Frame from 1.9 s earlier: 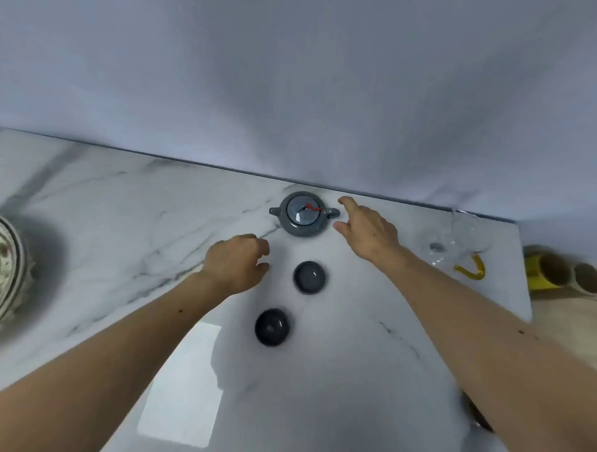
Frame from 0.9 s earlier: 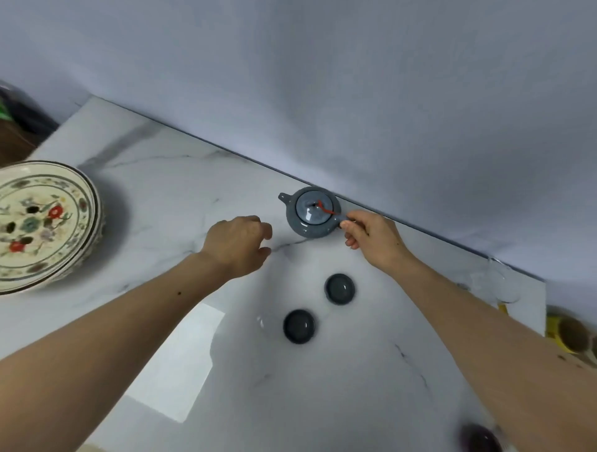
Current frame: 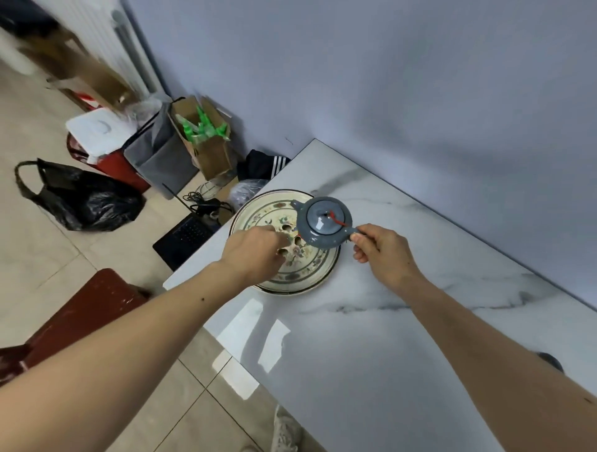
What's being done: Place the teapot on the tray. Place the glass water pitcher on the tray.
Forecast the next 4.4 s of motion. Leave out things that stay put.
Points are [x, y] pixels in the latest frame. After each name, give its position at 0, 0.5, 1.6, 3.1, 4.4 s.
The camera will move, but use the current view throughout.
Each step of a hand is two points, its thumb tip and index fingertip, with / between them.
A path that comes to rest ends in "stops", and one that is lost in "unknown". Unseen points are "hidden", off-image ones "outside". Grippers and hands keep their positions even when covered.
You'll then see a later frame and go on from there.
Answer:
gray teapot with red string: [325, 222] [288, 211] [290, 209] hidden hidden
left hand: [285, 253]/[284, 244] [266, 234]/[264, 219] [269, 232]/[264, 218] outside outside
right hand: [358, 235]/[353, 241] [312, 222]/[309, 225] [309, 218]/[315, 213] outside outside

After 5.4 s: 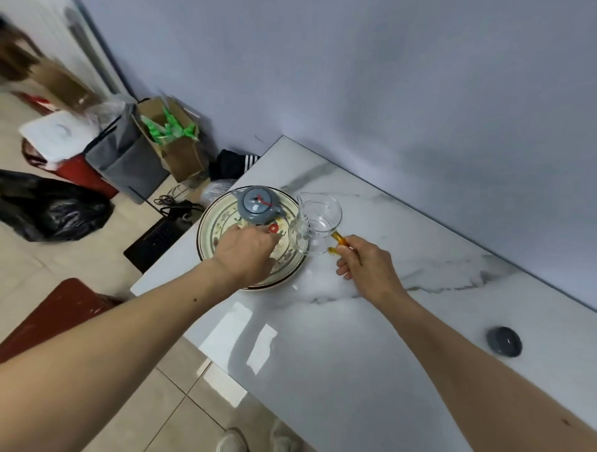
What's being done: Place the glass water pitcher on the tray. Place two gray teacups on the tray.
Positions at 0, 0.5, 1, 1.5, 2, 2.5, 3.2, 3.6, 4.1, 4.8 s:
glass pitcher with amber handle: [315, 225] [276, 228] stops
gray teacup: [505, 341] [505, 341] [505, 341] [505, 341] [505, 341] [505, 341] [504, 341] [504, 340] [500, 343] [367, 310]
gray teacup: [471, 369] [471, 369] [471, 369] [471, 369] [471, 369] [471, 369] [472, 369] [472, 369] [457, 359] [323, 334]
left hand: [275, 257]/[272, 242] [242, 250]/[245, 240] [242, 252]/[246, 243] [251, 257]/[255, 249] [354, 322]/[353, 306] [454, 369]/[450, 351] [463, 380]/[464, 351] [464, 378]/[464, 353] [449, 371]/[445, 345] [319, 353]/[309, 320]
right hand: [342, 248]/[336, 254] [296, 245]/[294, 252] [299, 243]/[296, 248] [307, 258]/[315, 250] [430, 359]/[429, 346] [534, 407]/[532, 391] [496, 359]/[519, 332] [495, 354]/[513, 335] [491, 362]/[507, 337] [362, 337]/[371, 300]

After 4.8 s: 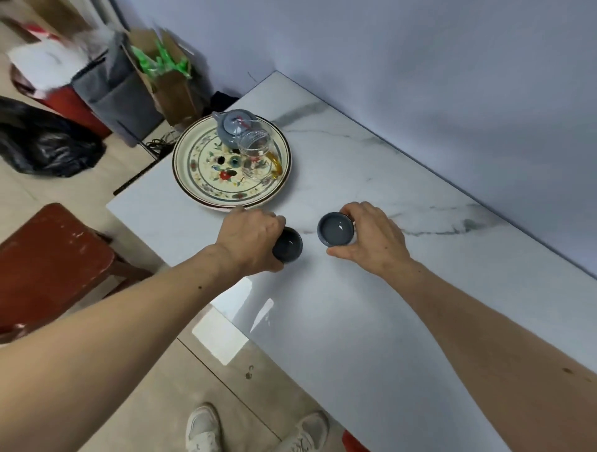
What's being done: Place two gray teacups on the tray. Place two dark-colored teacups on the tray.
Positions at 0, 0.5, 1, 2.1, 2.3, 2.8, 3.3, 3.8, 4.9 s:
gray teacup: [336, 229] [253, 200] [219, 177] [226, 159] stops
gray teacup: [287, 244] [196, 207] [175, 168] [208, 140] stops
left hand: [281, 261]/[276, 232] [191, 222]/[187, 195] [170, 184]/[167, 162] [200, 151]/[205, 127] [198, 155]/[204, 125] [185, 150]/[192, 138] [275, 238]/[282, 226] [438, 340]/[436, 328] outside
right hand: [327, 251]/[341, 218] [240, 221]/[257, 186] [205, 193]/[224, 161] [211, 164]/[233, 154] [211, 165]/[234, 152] [236, 192]/[247, 189] [330, 296]/[339, 291] [501, 447]/[503, 432] outside

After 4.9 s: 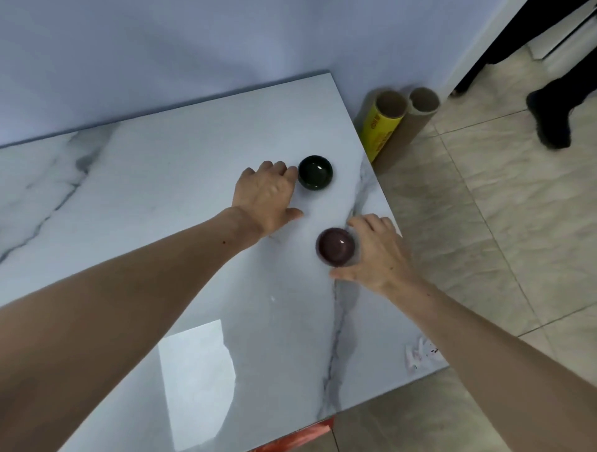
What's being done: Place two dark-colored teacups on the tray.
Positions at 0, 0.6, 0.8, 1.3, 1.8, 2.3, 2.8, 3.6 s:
dark green teacup: [315, 172] [317, 173] [306, 175] [175, 201] outside outside outside outside
dark brown teacup: [336, 246] [336, 245] [334, 239] [234, 222] outside outside outside outside
left hand: [300, 209]/[287, 176] [318, 193]/[306, 160] [306, 197]/[294, 161] [178, 227]/[156, 188] outside outside outside outside
right hand: [331, 276]/[347, 230] [334, 272]/[334, 229] [331, 264]/[332, 223] [231, 254]/[235, 206] outside outside outside outside

